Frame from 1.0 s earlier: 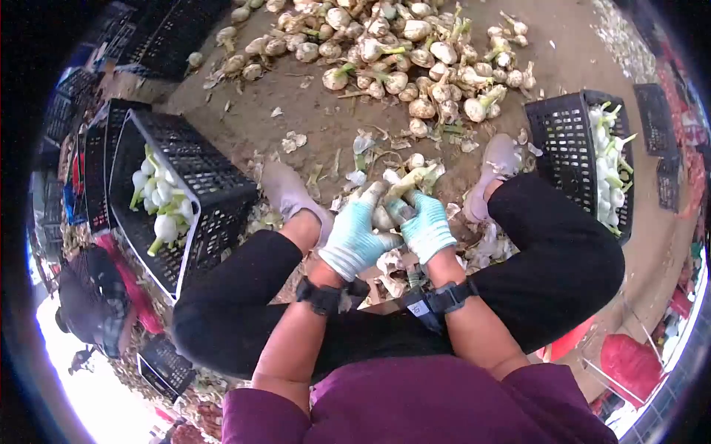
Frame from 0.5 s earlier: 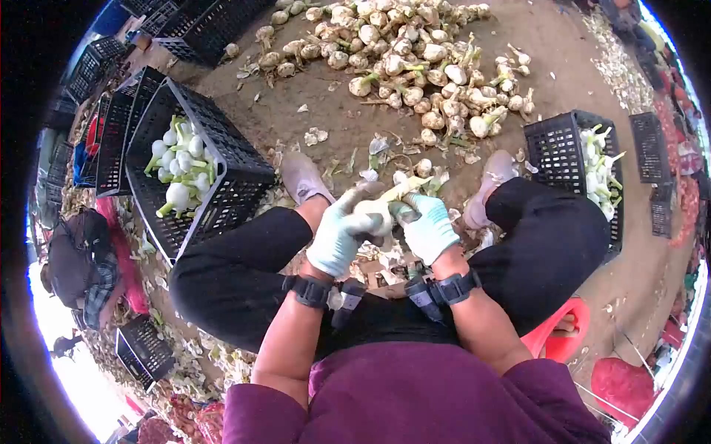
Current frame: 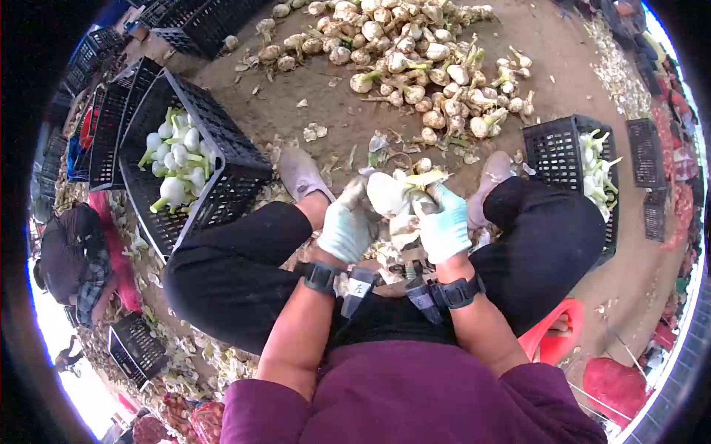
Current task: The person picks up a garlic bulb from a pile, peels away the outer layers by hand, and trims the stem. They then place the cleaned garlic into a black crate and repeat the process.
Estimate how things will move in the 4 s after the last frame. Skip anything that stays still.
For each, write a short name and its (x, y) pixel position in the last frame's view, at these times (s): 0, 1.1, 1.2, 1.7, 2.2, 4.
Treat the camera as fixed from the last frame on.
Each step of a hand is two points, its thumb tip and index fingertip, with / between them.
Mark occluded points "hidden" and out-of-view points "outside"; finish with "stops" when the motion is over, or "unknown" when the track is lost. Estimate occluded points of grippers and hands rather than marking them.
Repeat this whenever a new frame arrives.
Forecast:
garlic bulb with green stem: (388, 194) (363, 206) (370, 213) (354, 199) (364, 208) (168, 146)
left hand: (356, 178)/(382, 176) (343, 213)/(361, 176) (352, 214)/(370, 178) (326, 173)/(356, 176) (348, 180)/(366, 191) (191, 146)/(208, 115)
right hand: (417, 196)/(412, 187) (416, 201)/(408, 181) (414, 208)/(406, 182) (402, 213)/(406, 194) (379, 210)/(394, 171) (380, 225)/(372, 209)

